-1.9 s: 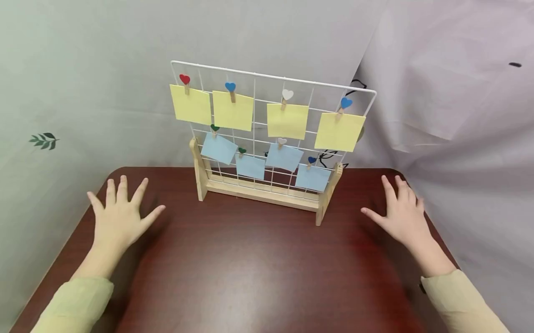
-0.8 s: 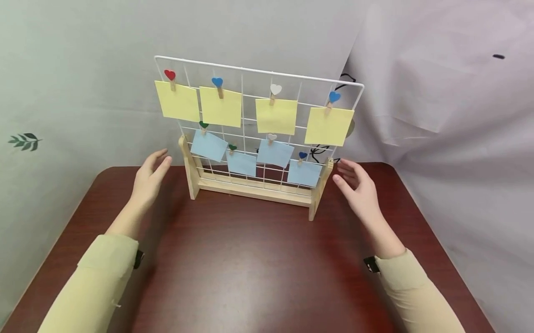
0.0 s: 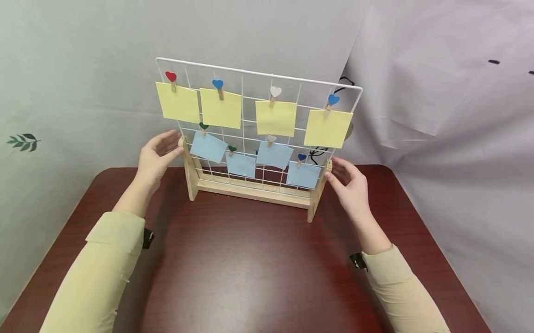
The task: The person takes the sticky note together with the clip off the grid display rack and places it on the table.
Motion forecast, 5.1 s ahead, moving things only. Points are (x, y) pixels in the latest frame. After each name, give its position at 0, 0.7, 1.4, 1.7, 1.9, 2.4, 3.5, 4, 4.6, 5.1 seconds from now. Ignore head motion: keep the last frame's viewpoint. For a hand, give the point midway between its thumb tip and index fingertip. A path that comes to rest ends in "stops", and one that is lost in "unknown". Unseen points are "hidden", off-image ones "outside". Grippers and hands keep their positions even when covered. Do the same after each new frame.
left hand: (173, 138) (177, 140) (177, 141) (178, 141) (178, 141) (178, 142) (178, 142) (177, 142) (175, 139) (162, 131)
right hand: (327, 166) (327, 166) (327, 165) (327, 165) (327, 164) (328, 165) (328, 164) (328, 164) (327, 164) (341, 155)

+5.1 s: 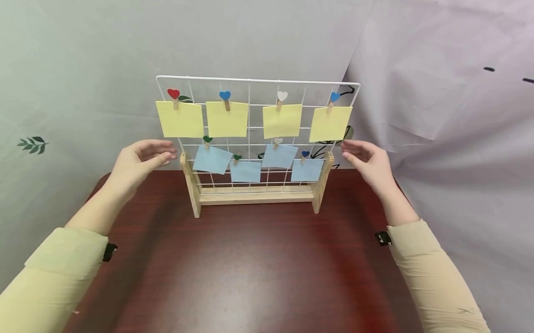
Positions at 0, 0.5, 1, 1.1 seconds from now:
left hand: (164, 149) (138, 132) (123, 112) (124, 110)
right hand: (342, 147) (364, 120) (352, 94) (339, 93)

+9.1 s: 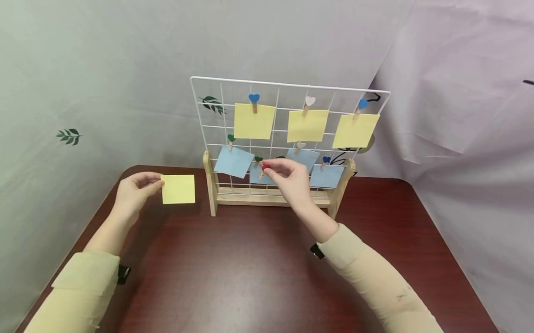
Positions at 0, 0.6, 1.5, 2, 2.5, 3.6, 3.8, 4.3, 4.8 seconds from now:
yellow sticky note: (179, 189) (174, 197) (168, 207) (163, 210) (159, 213) (152, 213) stops
wooden clip with red heart: (263, 169) (273, 183) (299, 198) (312, 205) (321, 212) (347, 219) (353, 219) (359, 222) (359, 221)
left hand: (156, 180) (153, 190) (145, 200) (140, 203) (136, 206) (128, 207) (127, 208) stops
right hand: (259, 166) (270, 181) (296, 196) (311, 204) (320, 211) (346, 218) (352, 217) (358, 219) (358, 219)

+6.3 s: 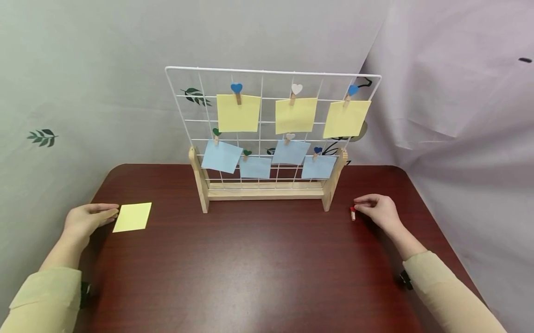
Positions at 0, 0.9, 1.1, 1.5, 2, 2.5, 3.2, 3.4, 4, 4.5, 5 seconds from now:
right hand: (354, 205) (355, 203) (355, 203) (351, 203) (344, 201) (336, 200) (323, 197) (319, 195) (304, 189) (282, 181) (267, 167)

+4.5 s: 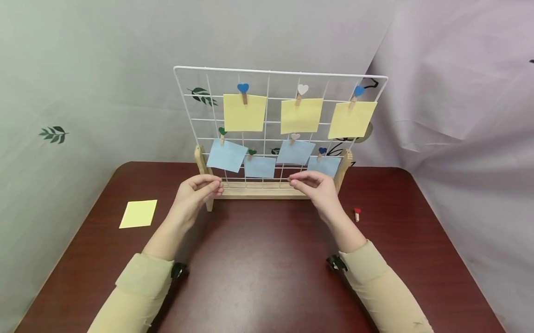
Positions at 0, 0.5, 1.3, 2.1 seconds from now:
left hand: (214, 182) (212, 163) (214, 127) (216, 103)
right hand: (287, 180) (272, 166) (251, 131) (249, 94)

